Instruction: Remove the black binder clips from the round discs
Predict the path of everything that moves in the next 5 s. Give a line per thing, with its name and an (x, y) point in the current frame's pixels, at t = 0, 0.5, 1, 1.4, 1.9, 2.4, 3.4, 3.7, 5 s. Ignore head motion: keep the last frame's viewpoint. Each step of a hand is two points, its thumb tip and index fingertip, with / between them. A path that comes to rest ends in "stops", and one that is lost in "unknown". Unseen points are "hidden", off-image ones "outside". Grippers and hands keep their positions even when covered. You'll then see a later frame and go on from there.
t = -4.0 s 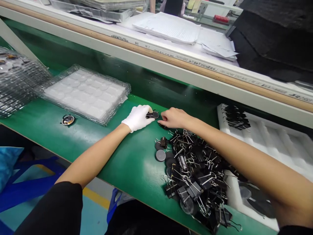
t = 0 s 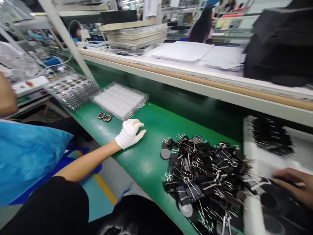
round part with copper centre: (107, 118) (104, 118) (143, 133) (204, 137) (232, 138) (223, 142) (237, 141) (234, 143) (237, 137)
dark grey round disc: hidden hidden (238, 159) (208, 138) (230, 139) (218, 142) (233, 140) (228, 142) (233, 136)
black binder clip: hidden hidden hidden hidden hidden (206, 131) (210, 139) (207, 141) (219, 138)
left hand: (144, 130)/(142, 125) (108, 123)/(106, 114) (145, 141)/(141, 128) (214, 149)/(200, 129) (191, 136)/(177, 131) (202, 126)/(181, 127) (204, 149)/(200, 129) (202, 147)/(187, 136) (210, 145)/(192, 142)

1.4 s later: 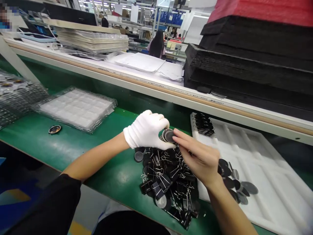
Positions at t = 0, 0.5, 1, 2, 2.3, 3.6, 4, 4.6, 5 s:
round part with copper centre: (166, 135) (183, 133) (177, 137) (185, 134) (183, 136) (185, 131) (199, 128) (182, 141) (184, 138)
dark grey round disc: (169, 136) (183, 133) (176, 138) (184, 134) (182, 136) (185, 131) (198, 128) (181, 141) (183, 139)
black binder clip: hidden hidden (168, 130) (172, 136) (170, 138) (177, 133) (197, 136) (187, 148) (188, 146)
black binder clip: hidden hidden hidden hidden hidden hidden (162, 145) (168, 136) (169, 125)
left hand: (175, 143)/(164, 129) (158, 136)/(147, 134) (165, 126)/(150, 129) (169, 145)/(164, 129) (167, 143)/(155, 136) (173, 141)/(160, 141) (161, 148)/(150, 148) (163, 132)/(153, 136) (163, 124)/(155, 130)
right hand: (180, 146)/(174, 139) (183, 131)/(182, 127) (177, 137)/(175, 132) (186, 133)/(182, 131) (185, 134)/(182, 134) (186, 129)/(186, 127) (200, 124)/(195, 126) (181, 137)/(177, 135) (183, 133)/(177, 135)

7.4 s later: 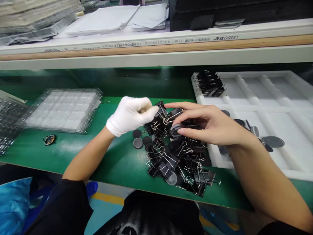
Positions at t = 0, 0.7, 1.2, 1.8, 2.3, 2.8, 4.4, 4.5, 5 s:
round part with copper centre: (177, 130) (182, 120) (174, 124) (170, 123) (171, 120) (169, 124) (179, 125) (180, 127) (193, 115)
dark grey round disc: (177, 130) (182, 120) (174, 124) (170, 123) (171, 120) (169, 124) (179, 125) (180, 127) (193, 115)
black binder clip: (161, 110) (163, 103) (159, 106) (157, 99) (149, 97) (144, 106) hidden hidden hidden
black binder clip: (175, 114) (179, 103) (172, 109) (173, 108) (174, 102) (169, 107) (174, 109) (173, 111) (173, 119)
left hand: (154, 109)/(145, 117) (170, 111)/(153, 109) (164, 112)/(155, 111) (160, 106)/(152, 105) (158, 101)/(157, 90) (152, 106)/(149, 94) (171, 116)/(157, 126) (170, 117)/(158, 127) (169, 124)/(153, 128)
right hand: (177, 133)/(173, 129) (181, 119)/(178, 114) (172, 124)/(170, 120) (170, 126)/(166, 119) (171, 123)/(168, 119) (172, 122)/(168, 116) (178, 126)/(175, 121) (179, 128)/(175, 123) (191, 115)/(188, 110)

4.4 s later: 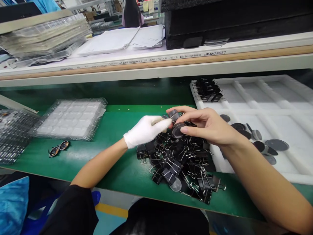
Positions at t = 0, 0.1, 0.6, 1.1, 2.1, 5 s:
round part with copper centre: (179, 131) (179, 132) (192, 121) (194, 128) (179, 120) hidden
dark grey round disc: (179, 131) (179, 132) (192, 121) (194, 128) (179, 120) hidden
black binder clip: (174, 116) (173, 118) (174, 124) (182, 133) (171, 121) hidden
round part with copper centre: (64, 145) (64, 145) (64, 145) (64, 145) (64, 145) (121, 141)
left hand: (172, 122)/(159, 132) (171, 123)/(160, 132) (170, 129)/(155, 134) (177, 139)/(164, 142) (171, 123)/(170, 122) (125, 145)/(122, 138)
right hand: (178, 132)/(175, 127) (179, 133)/(175, 128) (190, 120)/(187, 116) (193, 130)/(188, 125) (181, 128)/(178, 104) (206, 136)/(204, 128)

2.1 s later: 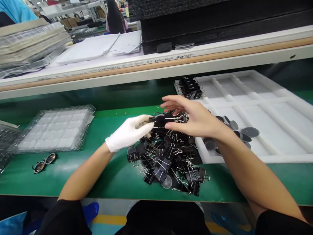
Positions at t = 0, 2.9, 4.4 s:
round part with copper centre: (51, 159) (112, 147) (165, 117)
dark grey round disc: hidden (188, 130) (168, 116)
left hand: (154, 124)/(155, 123) (116, 151)/(112, 143) (156, 137)/(145, 141)
right hand: (163, 128)/(159, 105) (187, 133)/(186, 125) (165, 116)/(166, 114)

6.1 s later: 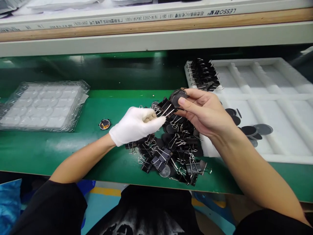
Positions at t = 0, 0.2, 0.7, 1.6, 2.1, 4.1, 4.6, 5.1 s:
round part with copper centre: (179, 99) (176, 100) (195, 87) (165, 124) (177, 114) hidden hidden (222, 62)
dark grey round disc: (179, 99) (176, 100) (195, 87) (165, 124) (177, 114) hidden hidden (222, 62)
black binder clip: (168, 108) (168, 108) (189, 99) hidden hidden hidden hidden (227, 62)
black binder clip: hidden hidden hidden (159, 111) (161, 109) hidden hidden (217, 62)
left hand: (163, 120)/(146, 126) (164, 119)/(146, 125) (155, 112)/(147, 116) (152, 115)/(135, 119) (152, 115)/(139, 122) (126, 86)/(129, 99) (131, 90)/(132, 98) (129, 92)/(131, 95)
right hand: (175, 100)/(175, 96) (174, 100)/(173, 96) (192, 83)/(181, 88) (163, 125)/(162, 116) (175, 112)/(173, 107) unknown

